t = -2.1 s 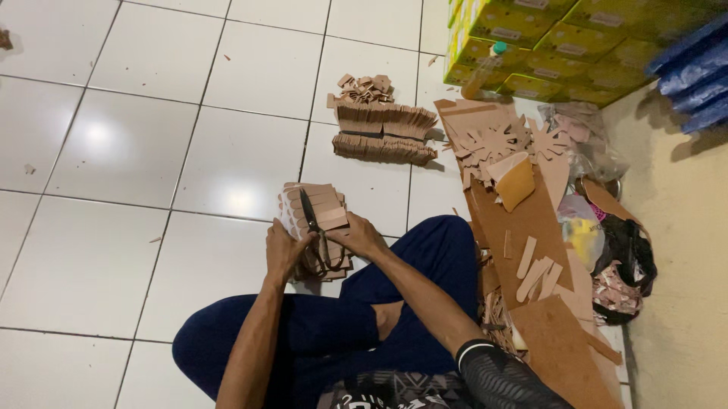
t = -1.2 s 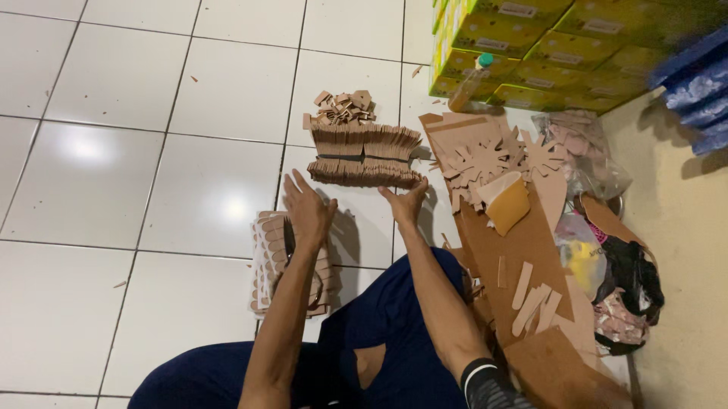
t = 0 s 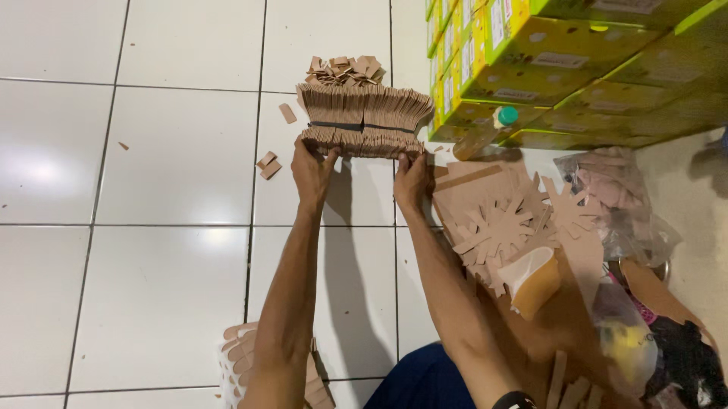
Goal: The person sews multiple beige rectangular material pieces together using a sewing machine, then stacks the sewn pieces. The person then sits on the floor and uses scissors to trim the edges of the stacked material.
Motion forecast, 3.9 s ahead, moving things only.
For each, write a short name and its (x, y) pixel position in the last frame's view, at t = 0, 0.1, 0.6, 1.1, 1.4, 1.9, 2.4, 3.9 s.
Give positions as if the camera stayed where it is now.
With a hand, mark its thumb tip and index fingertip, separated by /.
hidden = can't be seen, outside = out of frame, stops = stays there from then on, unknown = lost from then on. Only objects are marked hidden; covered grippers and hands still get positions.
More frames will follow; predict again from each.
stack of beige scalloped sheets: (273, 373) (273, 373) (273, 373) (273, 373) (273, 373) (273, 373) (273, 373) outside
narrow row of bundled beige strips: (362, 142) (368, 134) (377, 131) stops
wide row of bundled beige strips: (364, 107) (369, 99) (374, 93) stops
pile of small beige pieces: (345, 72) (348, 63) (353, 57) (353, 57) (353, 57) (353, 57) (353, 57) hidden
small bunch of beige tabs: (268, 166) (268, 166) (268, 166) (269, 157) (269, 152) (269, 143) hidden hidden
single small beige tab: (288, 112) (288, 112) (288, 112) (283, 128) (280, 138) hidden hidden hidden
left hand: (339, 146)/(313, 135) (344, 137)/(319, 127) (302, 160)/(258, 146) (297, 117)/(298, 91) (291, 143)/(282, 134) (281, 134)/(277, 139) (359, 4)/(357, 33) outside/(210, 400)
right hand: (401, 148)/(418, 146) (406, 142)/(415, 145) (384, 179)/(408, 157) (371, 188)/(390, 167) (368, 188)/(386, 169) (367, 190)/(384, 172) (366, 190)/(384, 172) outside/(289, 378)

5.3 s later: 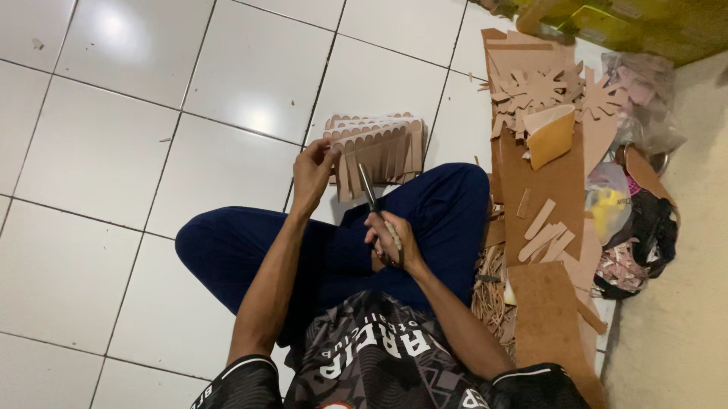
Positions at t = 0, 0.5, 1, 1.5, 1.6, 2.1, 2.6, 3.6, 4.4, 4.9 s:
metal scissors: (374, 209) (370, 212) (368, 208) (371, 195) (370, 195) (373, 199) (367, 184) (383, 164) (360, 173) (376, 179)
beige fringed sheet with tan back: (373, 157) (376, 168) (371, 174) (361, 214) stops
beige strip with rounded end: hidden (352, 192) (348, 202) (346, 197) (347, 199) (339, 207) (326, 191) (321, 152) (299, 102) (297, 105)
left hand: (339, 144)/(338, 139) (339, 166)/(338, 159) (340, 173)/(338, 166) (345, 170)/(341, 155) (349, 171)/(344, 158) (336, 172)/(342, 157) (353, 168)/(350, 162) (366, 149)/(345, 135) (319, 135)/(317, 115) (308, 133)/(303, 111)
right hand: (371, 215)/(368, 227) (359, 218)/(359, 219) (360, 212)/(364, 219) (363, 205)/(358, 196) (363, 206)/(359, 197) (365, 207)/(368, 213) (358, 190)/(354, 190) (380, 175)/(361, 177) (349, 184)/(358, 194) (357, 193)/(372, 182)

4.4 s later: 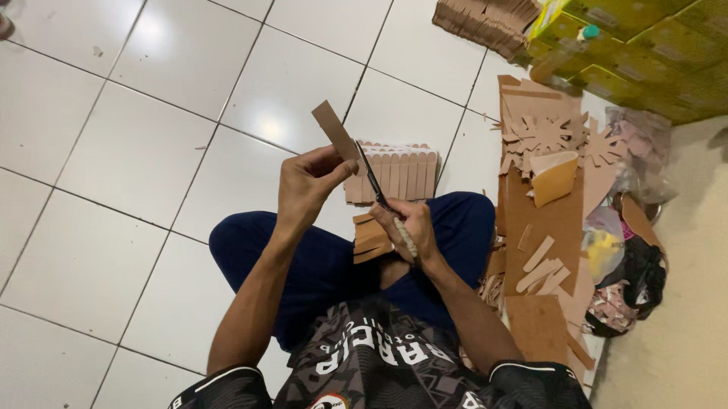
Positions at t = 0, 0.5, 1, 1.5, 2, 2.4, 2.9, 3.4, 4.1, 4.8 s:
metal scissors: (382, 200) (395, 206) (398, 209) (424, 222) (429, 233) (412, 230) (385, 229) (390, 221) stops
beige strip with rounded end: (337, 134) (333, 136) (347, 153) (295, 179) (275, 162) (278, 160) (340, 138) (364, 138) (362, 140) (374, 160)
left hand: (353, 166)/(352, 147) (343, 162)/(338, 141) (350, 190)/(332, 156) (293, 146)/(278, 127) (308, 187)/(293, 176) (278, 158)/(272, 157) (344, 160)/(340, 145) (367, 170)/(361, 146) (364, 173)/(358, 149) (372, 186)/(364, 150)
right hand: (372, 209)/(378, 217) (377, 217)/(391, 208) (382, 223)/(405, 207) (410, 226)/(414, 230) (415, 233)/(415, 241) (400, 241)/(403, 239) (377, 236)/(376, 239) (383, 230)/(377, 228) (379, 233)/(377, 231) (379, 229)/(381, 234)

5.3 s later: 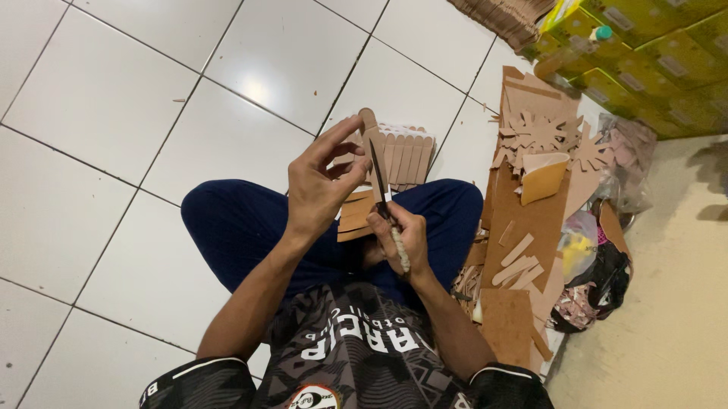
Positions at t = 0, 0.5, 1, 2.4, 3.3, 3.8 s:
metal scissors: (383, 207) (383, 207) (381, 209) (377, 202) (380, 206) (381, 222)
beige strip with rounded end: (373, 150) (374, 158) (333, 116) (356, 139) (360, 162) (325, 144)
left hand: (367, 161)/(360, 119) (369, 169)/(361, 129) (337, 129)/(328, 98) (362, 162)/(348, 118) (363, 171)/(350, 126) (327, 150)/(309, 112)

